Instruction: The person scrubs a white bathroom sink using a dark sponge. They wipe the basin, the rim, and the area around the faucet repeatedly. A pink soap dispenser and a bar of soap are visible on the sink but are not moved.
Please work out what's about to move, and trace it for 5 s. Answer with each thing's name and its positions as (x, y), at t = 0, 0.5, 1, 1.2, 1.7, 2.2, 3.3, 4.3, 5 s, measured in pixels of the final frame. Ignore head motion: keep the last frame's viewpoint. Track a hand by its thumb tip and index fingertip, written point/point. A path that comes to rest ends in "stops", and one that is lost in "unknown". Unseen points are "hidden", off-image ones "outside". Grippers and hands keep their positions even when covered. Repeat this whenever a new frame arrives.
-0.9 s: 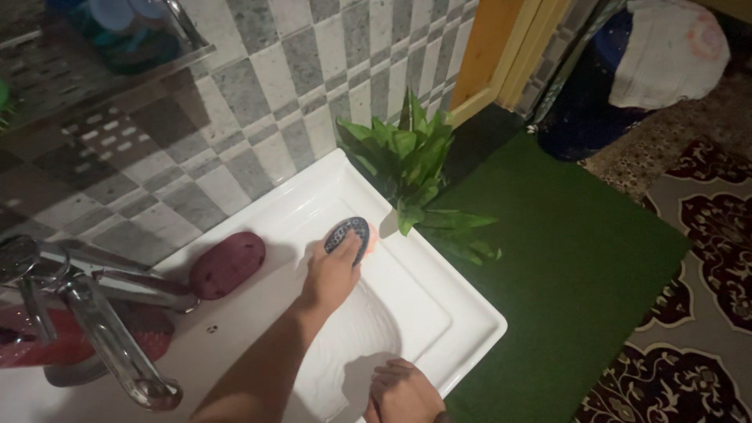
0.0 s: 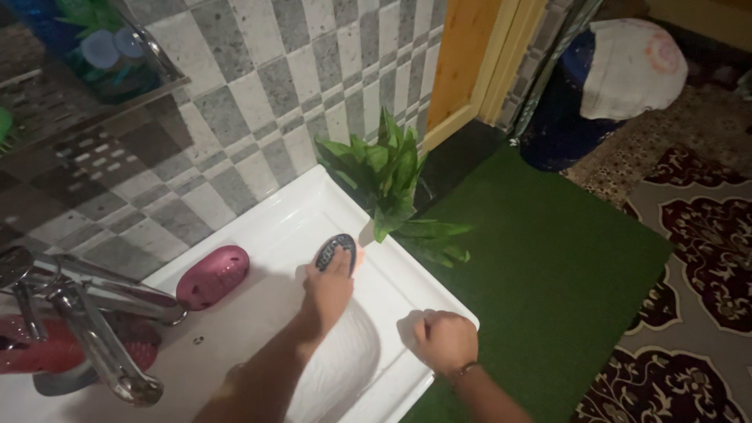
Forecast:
dark oval scrubbing sponge with pink edge: (336, 255) (386, 318) (351, 235) (373, 259) (396, 298) (414, 319) (322, 240) (320, 210) (359, 328)
left hand: (349, 281)/(347, 253) (385, 358)/(394, 336) (359, 265)/(365, 239) (376, 292)/(380, 267) (393, 335)/(403, 309) (421, 351)/(424, 329) (332, 267)/(334, 240) (335, 233)/(332, 210) (351, 309)/(369, 306)
right hand: (419, 322)/(427, 329) (418, 318)/(426, 333) (420, 319)/(428, 333) (419, 319)/(428, 328) (427, 314)/(432, 328) (440, 304)/(441, 313) (440, 308)/(438, 313) (433, 313)/(436, 304) (410, 299)/(406, 300)

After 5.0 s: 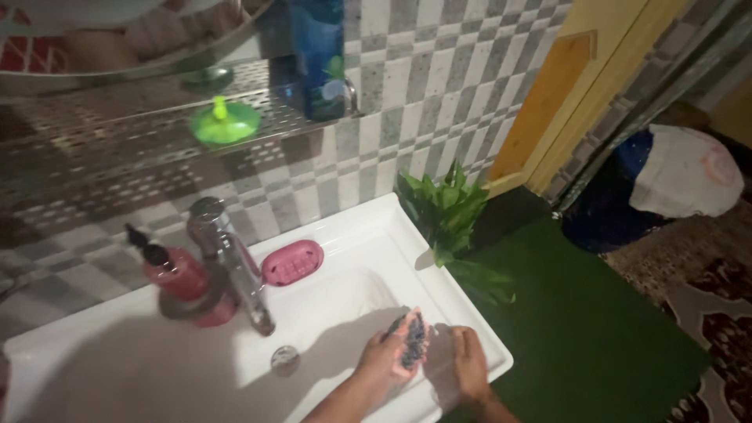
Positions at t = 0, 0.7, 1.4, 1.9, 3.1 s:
dark oval scrubbing sponge with pink edge: (411, 341) (357, 351) outside (376, 352) outside
left hand: (408, 322)/(422, 324) (321, 393)/(316, 396) outside outside outside
right hand: (455, 329)/(449, 331) (375, 336)/(351, 324) outside (378, 380)/(369, 353) outside

